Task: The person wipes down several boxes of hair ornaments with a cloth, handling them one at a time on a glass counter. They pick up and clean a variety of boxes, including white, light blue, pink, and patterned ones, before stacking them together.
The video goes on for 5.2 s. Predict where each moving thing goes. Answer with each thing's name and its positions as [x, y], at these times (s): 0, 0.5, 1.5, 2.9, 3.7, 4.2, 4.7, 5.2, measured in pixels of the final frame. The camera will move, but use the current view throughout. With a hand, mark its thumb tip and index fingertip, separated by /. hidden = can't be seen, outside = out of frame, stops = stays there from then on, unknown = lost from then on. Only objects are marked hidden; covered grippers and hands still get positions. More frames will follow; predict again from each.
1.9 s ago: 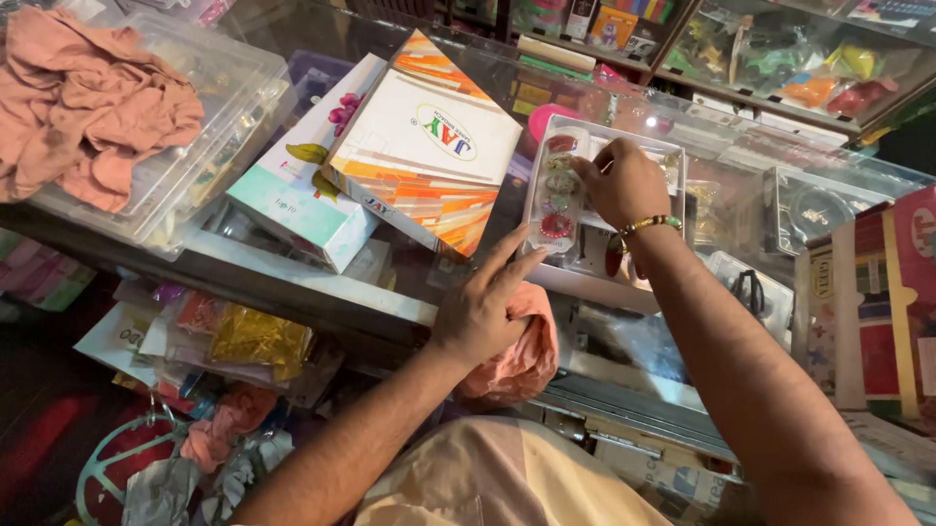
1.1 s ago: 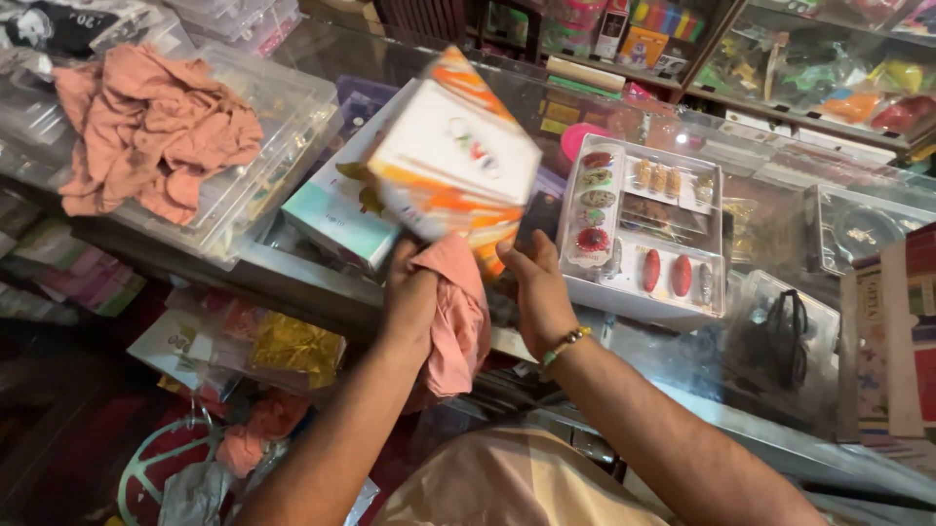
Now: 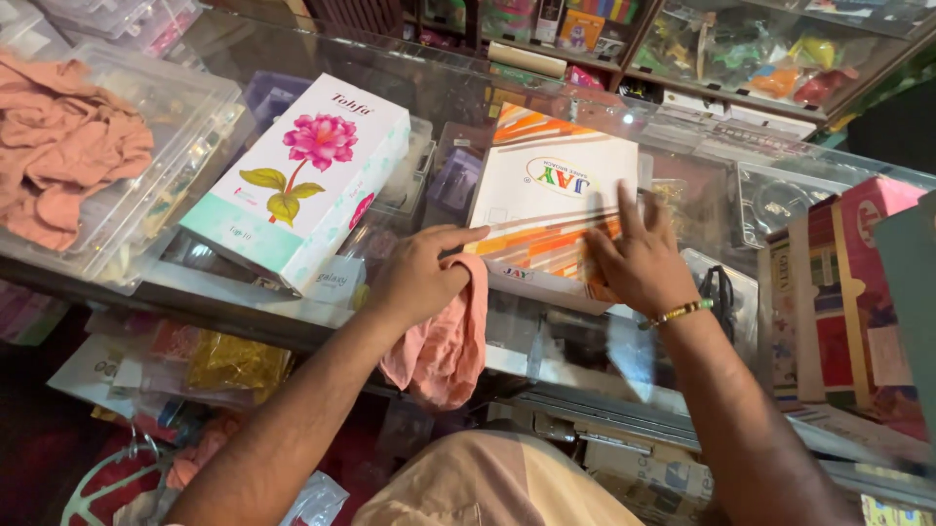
white and orange JAY box lid: [556, 197] [554, 204] [695, 200] [691, 189] stops
white box base with hair clips: [541, 288] [541, 288] [559, 215] [535, 218] [533, 209] [526, 202] [527, 195] [540, 205]
salmon pink wiping cloth: [442, 339] [425, 338] [461, 312] [437, 335] [437, 327] [414, 341] [422, 334] [432, 327]
card of round multicolored hair clips: hidden hidden [510, 166] [475, 138] [474, 153] [453, 168] [448, 165] [458, 156]
card of red and silver oval hair clips: [568, 266] [568, 266] [568, 266] [552, 244] [520, 271] stops
left hand: [461, 265]/[485, 226] [421, 271]/[436, 206] [518, 238]/[493, 183] [465, 198]/[465, 181] [488, 230]/[474, 170] [416, 268]/[427, 248] [422, 262]/[436, 244] [457, 270]/[465, 199]
right hand: [587, 232]/[620, 192] [596, 223]/[643, 178] [731, 216]/[755, 201] [502, 196]/[475, 189] [500, 191]/[485, 179] [460, 235]/[449, 193] [457, 238]/[455, 197] [472, 150]/[473, 100]

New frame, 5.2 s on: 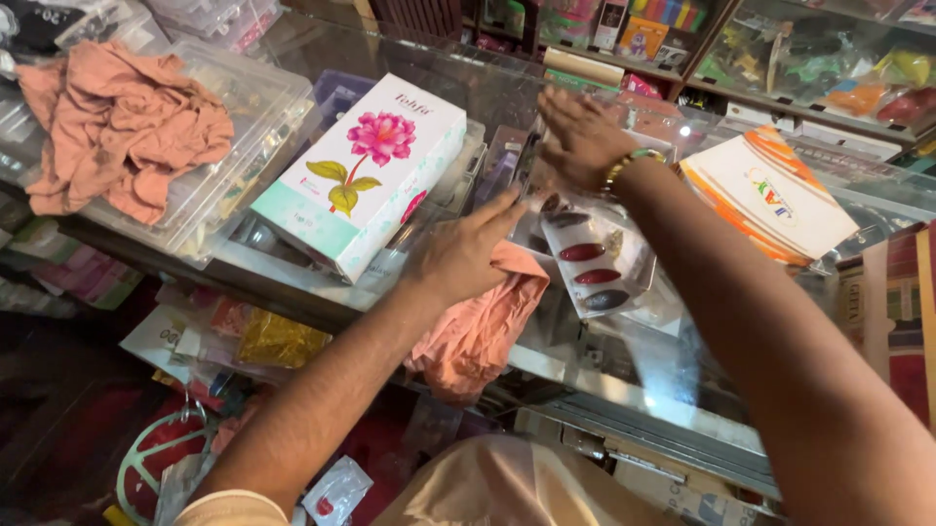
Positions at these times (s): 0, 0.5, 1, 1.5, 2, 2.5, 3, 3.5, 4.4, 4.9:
white and orange JAY box lid: [768, 194] [768, 194] [768, 194] [768, 194] [768, 194] [768, 194] [779, 201] [765, 206] [771, 281] [581, 177]
white box base with hair clips: [600, 212] [591, 217] [596, 211] [595, 207] [603, 194] [591, 205] [599, 204] [600, 207] [586, 315] [586, 315]
salmon pink wiping cloth: [480, 324] [475, 328] [469, 312] [473, 317] [468, 317] [468, 322] [475, 323] [481, 307] [637, 405] [473, 298]
card of red and silver oval hair clips: [585, 260] [585, 260] [585, 260] [585, 260] [595, 257] [587, 207] [604, 210] [604, 210] [604, 210] hidden
left hand: [509, 271]/[524, 201] [495, 265]/[521, 197] [514, 240]/[531, 205] [515, 252]/[532, 205] [513, 260]/[531, 209] [505, 267]/[535, 206] [502, 270]/[534, 203] [532, 243]/[542, 200] [643, 385]/[674, 314] [505, 201]/[503, 164]
right hand: [534, 153]/[537, 104] [531, 174]/[528, 115] [569, 178]/[565, 157] [595, 156]/[582, 124] [574, 314]/[588, 252] [597, 251]/[576, 201] [731, 234]/[817, 211] [736, 281]/[770, 267] [768, 411]/[791, 390] [593, 265]/[611, 243]

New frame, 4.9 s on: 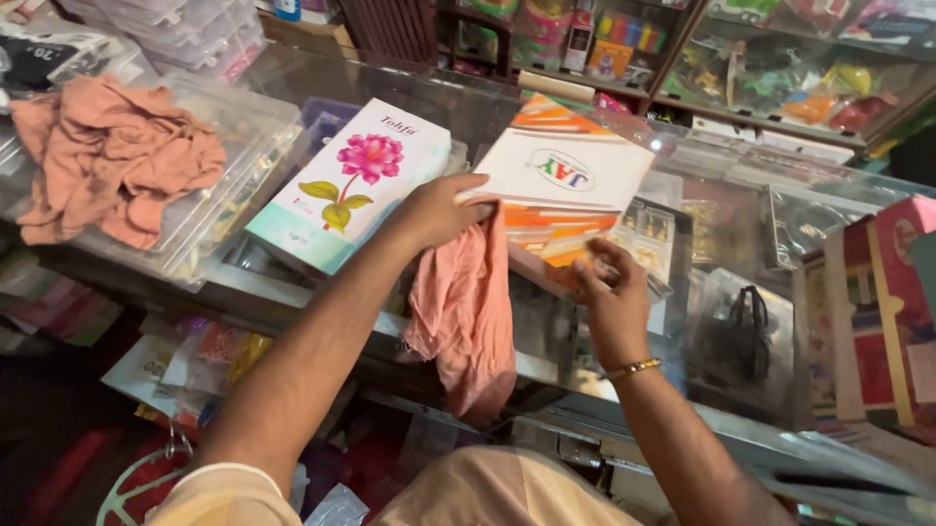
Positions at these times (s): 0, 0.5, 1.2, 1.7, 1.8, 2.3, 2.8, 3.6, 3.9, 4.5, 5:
white and orange JAY box lid: [559, 183] [577, 191] [589, 222] [572, 225] [576, 220] [573, 217] [569, 199] [456, 193] [448, 187] [439, 189] [439, 189]
white box base with hair clips: [534, 275] [534, 275] [534, 275] [534, 275] [534, 275] [534, 275] [483, 291] [445, 303] [378, 259] [404, 272] [404, 272]
salmon pink wiping cloth: [465, 307] [452, 297] [465, 286] [455, 327] [462, 327] [715, 206] [598, 312] [530, 305] [533, 315] outside outside
light blue and white AVI-10 box lid: [924, 278] [924, 278] [924, 278] [924, 278] [924, 278] [924, 278] [924, 278] [924, 278] [924, 278] outside outside
light blue box base with ornaments: hidden hidden hidden hidden hidden hidden hidden hidden hidden outside [900, 410]
left hand: [489, 211]/[485, 176] [511, 220]/[521, 193] [526, 180]/[529, 170] [520, 219]/[509, 171] [516, 210]/[497, 162] [541, 297]/[522, 229] [533, 320]/[528, 277] [433, 309]/[411, 230] [522, 297]/[516, 217] outside outside/[913, 351]
right hand: [578, 266]/[594, 244] [628, 233]/[639, 212] [646, 223]/[655, 238] [576, 267]/[608, 212] [579, 274]/[630, 202] [690, 191]/[692, 171] [583, 279]/[560, 263] [497, 228]/[532, 226] [543, 282]/[547, 267] outside outside

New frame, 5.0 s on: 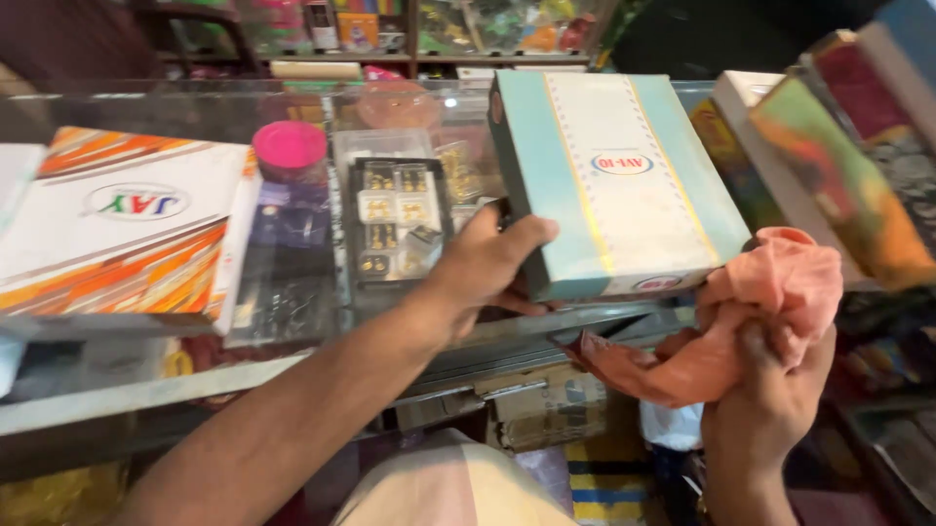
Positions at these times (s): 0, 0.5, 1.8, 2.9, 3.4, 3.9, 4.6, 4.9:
salmon pink wiping cloth: [746, 314] [500, 288] [284, 342] [341, 236] [447, 274] [416, 284] [425, 333] [220, 150]
light blue and white AVI-10 box lid: [614, 178] [368, 268] [361, 252] [330, 263] [348, 259] [339, 248] [328, 232] [249, 219]
light blue box base with ornaments: [529, 270] [329, 373] [166, 286] [225, 362] [261, 359] [291, 346] [274, 225] [274, 225]
left hand: [553, 223]/[536, 221] [274, 324]/[284, 308] [274, 373]/[231, 356] [282, 365]/[248, 342] [287, 367]/[249, 343] [355, 344]/[351, 296] [307, 313]/[280, 262] [223, 272]/[191, 236]
right hand: [747, 324]/[767, 273] [531, 271]/[502, 231] [310, 370]/[262, 347] [281, 189]/[275, 185] [442, 247]/[436, 225] [482, 249]/[449, 217] [483, 283]/[442, 283] [278, 230]/[279, 200]

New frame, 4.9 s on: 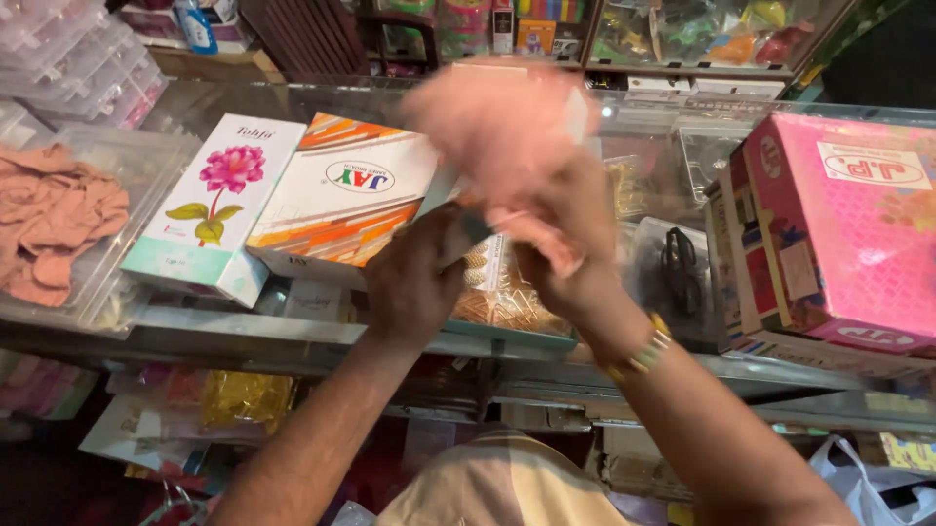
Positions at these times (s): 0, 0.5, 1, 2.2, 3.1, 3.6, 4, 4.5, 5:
salmon pink wiping cloth: [500, 146] [677, 105] [422, 149] [497, 204] [366, 123] [445, 109] [627, 250] [636, 208] [636, 208]
light blue and white AVI-10 box lid: [465, 205] [455, 142] [435, 115] [457, 131] [360, 183] [382, 176] [336, 160] [384, 214] [334, 177]
left hand: [452, 246]/[445, 212] [345, 193]/[322, 169] [348, 205]/[345, 173] [384, 206]/[384, 182] [450, 219]/[490, 215] [438, 230]/[479, 267] [355, 216]/[408, 263] [392, 257]/[432, 302] [402, 317]/[421, 299]
right hand: [526, 222]/[531, 196] [720, 44]/[705, 31] [446, 182]/[440, 138] [469, 257]/[478, 221] [391, 226]/[391, 167] [500, 181]/[473, 146] [672, 197]/[648, 204] [478, 240]/[482, 217] [448, 245]/[458, 217]

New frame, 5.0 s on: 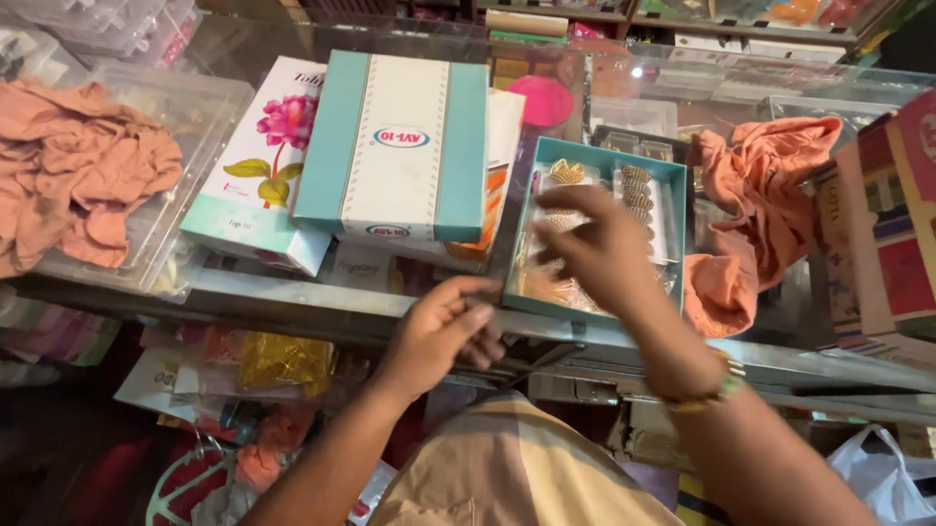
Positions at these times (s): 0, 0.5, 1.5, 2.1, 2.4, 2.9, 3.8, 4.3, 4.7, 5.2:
salmon pink wiping cloth: [753, 212] [753, 212] [676, 242] [716, 244] [725, 248] [724, 264] [782, 316] [507, 390] [474, 436] [771, 332]
packet of gold and silver hair clips: [563, 205] [615, 173] [625, 286] [406, 162] [402, 168] [402, 168] [402, 168] [402, 168] hidden hidden
packet of dark bronze hair clips: [638, 202] [638, 202] [638, 202] [638, 202] [650, 215] [661, 156] [555, 198] [449, 180] [401, 115] [458, 122]
left hand: [483, 308]/[500, 288] [597, 246]/[549, 158] [633, 259]/[653, 246] [390, 142]/[362, 105] [660, 231]/[593, 225] [660, 187]/[631, 177] [513, 194]/[571, 155] [385, 143]/[477, 124] [385, 69]/[397, 80] [483, 115]/[482, 70]
right hand: [537, 231]/[544, 198] [633, 170]/[620, 165] [666, 211]/[693, 181] [740, 229]/[752, 209] [726, 273]/[751, 228] [757, 267]/[769, 232] [719, 361]/[705, 324] [542, 390]/[529, 360] [487, 464]/[467, 412] [880, 284]/[831, 271]

